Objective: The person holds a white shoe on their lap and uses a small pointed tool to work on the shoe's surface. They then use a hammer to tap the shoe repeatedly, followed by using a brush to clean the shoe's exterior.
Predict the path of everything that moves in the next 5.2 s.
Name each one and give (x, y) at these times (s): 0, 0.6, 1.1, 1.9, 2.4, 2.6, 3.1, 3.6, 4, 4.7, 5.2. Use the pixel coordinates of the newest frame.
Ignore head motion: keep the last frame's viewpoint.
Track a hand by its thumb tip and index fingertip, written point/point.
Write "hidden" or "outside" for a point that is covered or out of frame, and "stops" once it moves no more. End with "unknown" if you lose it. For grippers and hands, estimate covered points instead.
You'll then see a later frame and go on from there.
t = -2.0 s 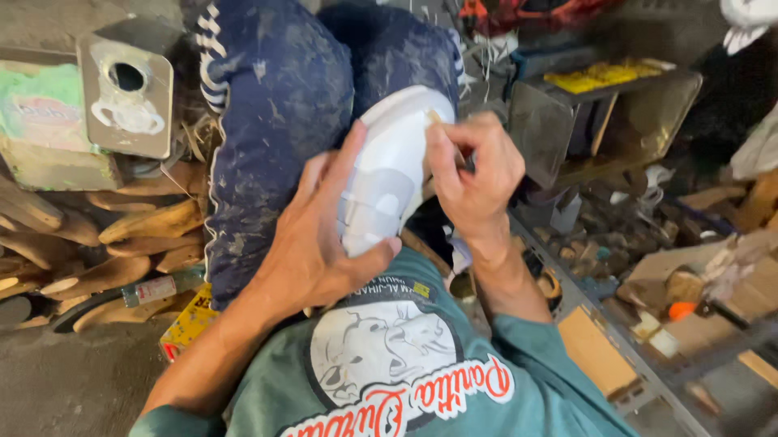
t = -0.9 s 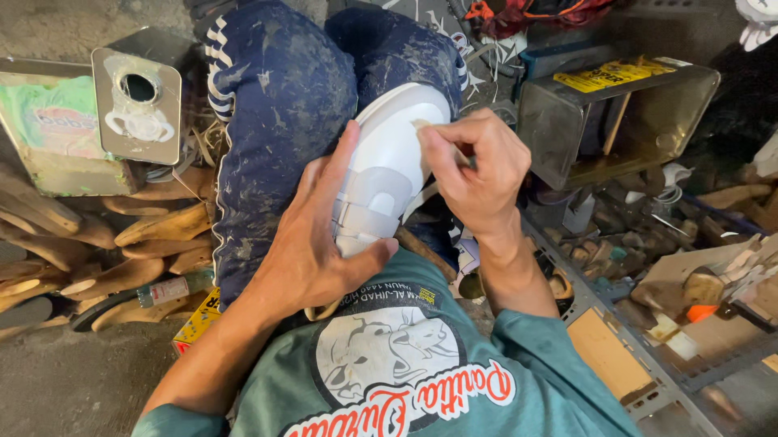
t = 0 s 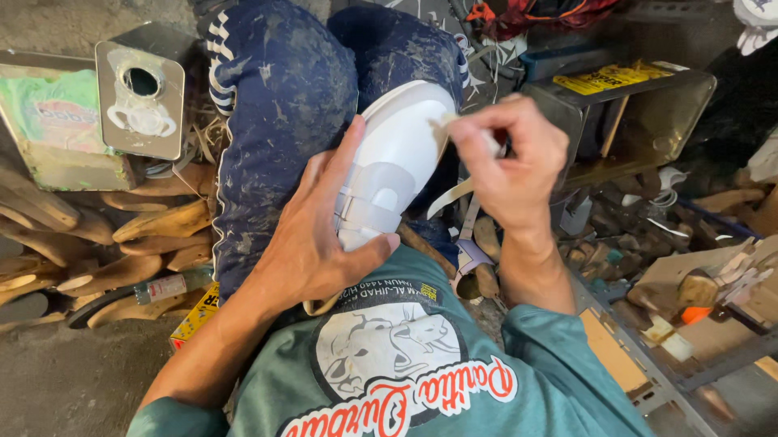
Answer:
white and grey velcro sneaker: (387, 172) (388, 172) (389, 176) (383, 176) (380, 179) (381, 174) (384, 178) (372, 200) (379, 227) (381, 167) (375, 174)
cobbler's hammer with wooden handle: (425, 248) (425, 248) (425, 248) (425, 248) (425, 248) (425, 248) (425, 248) (425, 248) (425, 248) (425, 248) (412, 239)
small cream pointed strip tool: (477, 143) (464, 145) (463, 148) (463, 130) (464, 118) (465, 155) (466, 156) hidden hidden hidden hidden
left hand: (391, 246)/(354, 127) (392, 246)/(354, 125) (390, 249)/(353, 126) (388, 250)/(351, 126) (386, 252)/(350, 129) (386, 251)/(351, 128) (388, 252)/(352, 130) (358, 264)/(354, 139) (362, 302)/(372, 156) (370, 230)/(382, 105) (366, 225)/(373, 103)
right hand: (466, 119)/(482, 128) (436, 130)/(454, 140) (446, 128)/(459, 136) (442, 109)/(456, 124) (445, 98)/(456, 117) (449, 128)/(462, 142) (450, 129)/(462, 143) (601, 2)/(599, 49) (611, 103)/(611, 108) (427, 210)/(442, 148) (406, 250)/(426, 236)

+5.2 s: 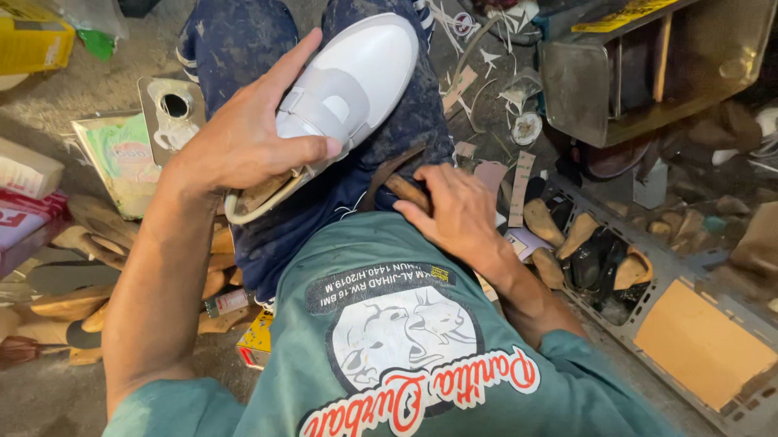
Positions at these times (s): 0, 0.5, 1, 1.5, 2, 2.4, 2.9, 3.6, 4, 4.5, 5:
white and grey velcro sneaker: (331, 107) (344, 133) (348, 144) (348, 146) (349, 141) (339, 131) (332, 98) (304, 106) (316, 118) (322, 100) (319, 144)
cobbler's hammer with wooden handle: (407, 191) (511, 142) (520, 97) (554, 31) (577, 49) (581, 63) (542, 105) (548, 106) (497, 95) (523, 9) (569, 148)
left hand: (330, 156)/(315, 40) (356, 195)/(306, 127) (354, 205)/(331, 156) (342, 201)/(339, 159) (347, 197)/(339, 153) (319, 177)/(301, 91) (361, 155)/(323, 55) (382, 125)/(338, 61) (409, 125)/(365, 71) (404, 116)/(376, 65) (352, 233)/(336, 178)
right hand: (403, 203)/(422, 186) (490, 161)/(503, 136) (488, 113)/(500, 79) (517, 68)/(553, 83) (552, 62)/(550, 64) (555, 83)/(551, 77) (520, 122)/(514, 112) (529, 122)/(522, 114) (462, 120)/(468, 80) (497, 30)/(509, 81) (530, 174)/(527, 179)

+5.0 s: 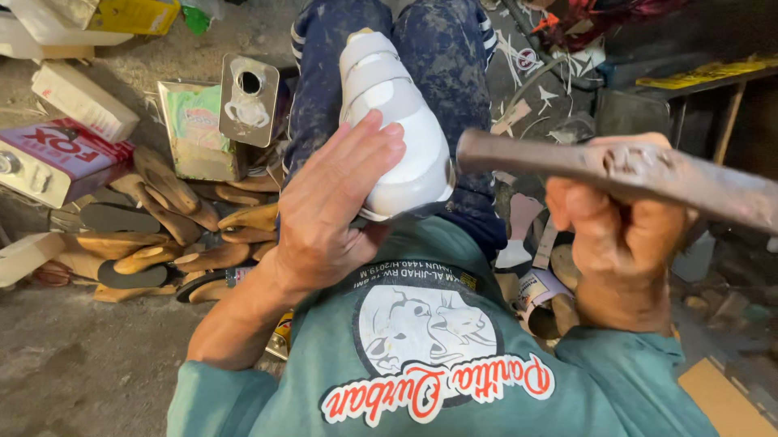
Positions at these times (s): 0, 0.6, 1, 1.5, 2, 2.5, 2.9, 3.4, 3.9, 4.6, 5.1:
white and grey velcro sneaker: (391, 127) (335, 151) (312, 150) (385, 120) (416, 119) (420, 96) (444, 86) (381, 168) (335, 180) (352, 159) (385, 122)
cobbler's hammer with wooden handle: (626, 172) (483, 183) (436, 138) (595, 125) (546, 114) (558, 92) (540, 89) (599, 285) (495, 179) (491, 180) (411, 215)
left hand: (401, 215)/(398, 161) (328, 231)/(300, 193) (288, 231)/(236, 189) (359, 205)/(302, 112) (436, 165)/(421, 38) (429, 158)/(415, 28) (443, 153)/(418, 18) (427, 215)/(381, 130) (369, 233)/(299, 173) (321, 228)/(287, 169) (337, 194)/(295, 116)
right hand: (580, 195)/(576, 200) (453, 202)/(473, 185) (414, 161)/(424, 152) (562, 136)/(561, 141) (515, 118)/(528, 93) (534, 93)/(524, 127) (526, 98)/(519, 119) (526, 270)/(534, 269) (459, 207)/(470, 206) (448, 205)/(458, 232) (397, 226)/(394, 213)

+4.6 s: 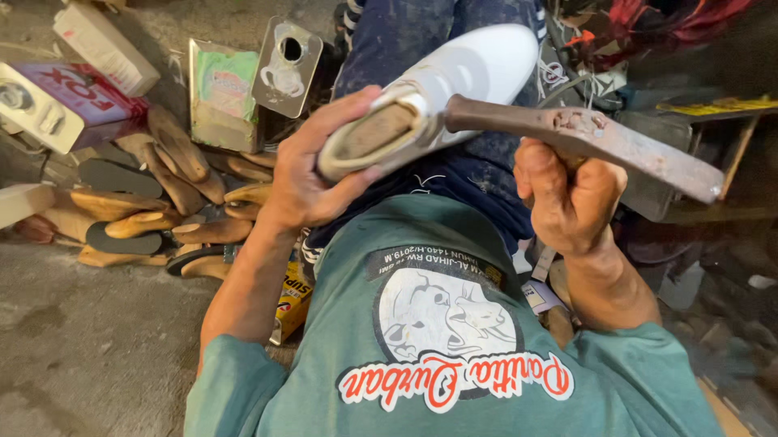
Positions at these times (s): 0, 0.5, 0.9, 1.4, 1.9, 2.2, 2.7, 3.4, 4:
white and grey velcro sneaker: (432, 100) (464, 70) (480, 61) (485, 56) (446, 67) (404, 70) (311, 95) (302, 83) (320, 116)
cobbler's hammer with wooden handle: (577, 134) (466, 176) (592, 133) (588, 99) (488, 168) stops
left hand: (384, 171)/(362, 101) (399, 142)/(380, 46) (459, 112)/(448, 45) (463, 115)/(456, 38) (395, 143)/(365, 65) (324, 152)/(309, 71) (244, 77)/(279, 43) (231, 85)/(265, 41) (347, 203)/(249, 77)
right hand: (532, 153)/(529, 188) (456, 182)/(454, 169) (564, 140)/(574, 120) (576, 98)/(581, 84) (568, 135)/(568, 146) (594, 68)/(546, 96) (487, 163)/(480, 163) (479, 162)/(471, 162) (493, 166)/(461, 141)

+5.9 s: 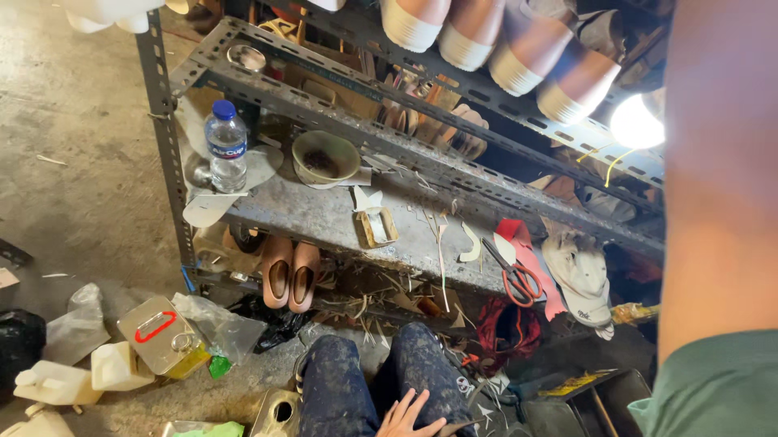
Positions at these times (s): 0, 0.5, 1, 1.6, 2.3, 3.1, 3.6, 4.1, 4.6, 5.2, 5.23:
white and grey velcro sneaker: hidden hidden (612, 198) (457, 397) (462, 407) (481, 392) (472, 389) (473, 389) (474, 387) (488, 406) (489, 407)
cobbler's hammer with wooden handle: (456, 429) (456, 429) (456, 429) outside outside (557, 425) outside (537, 425) (526, 419) outside outside
left hand: outside/(447, 420) outside/(452, 429) outside/(448, 428) outside/(454, 371) outside/(461, 360) outside/(479, 354) (496, 422)/(472, 355) (495, 429)/(470, 355) (495, 420)/(467, 355) outside/(492, 376) outside/(493, 377)

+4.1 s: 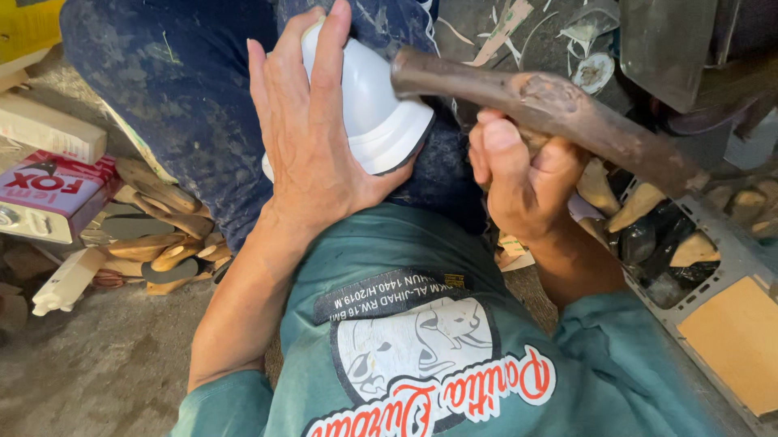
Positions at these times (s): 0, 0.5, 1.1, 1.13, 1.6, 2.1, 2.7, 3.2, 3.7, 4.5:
white and grey velcro sneaker: (362, 103) (364, 99) (319, 208) (319, 212) (312, 240) (267, 259) (232, 293) (252, 265) (271, 189) (288, 161)
cobbler's hammer with wooden handle: (547, 107) (533, 90) (577, 241) (575, 265) (516, 295) (480, 218) (456, 157) (539, 148) (538, 148) (577, 123)
left hand: (420, 156)/(340, 20) (420, 146)/(335, 18) (381, 257)/(300, 166) (383, 262)/(300, 171) (372, 279)/(288, 216) (330, 290)/(224, 253) (296, 363)/(189, 311) (265, 332)/(145, 299) (333, 218)/(280, 153) (382, 160)/(338, 108)
right hand: (489, 132)/(485, 132) (492, 110)/(477, 152) (500, 266)/(493, 253) (494, 294)/(491, 269) (455, 305)/(475, 270) (436, 252)/(443, 262) (423, 207)/(420, 210) (502, 191)/(492, 186) (499, 186)/(490, 181) (516, 160)/(520, 145)

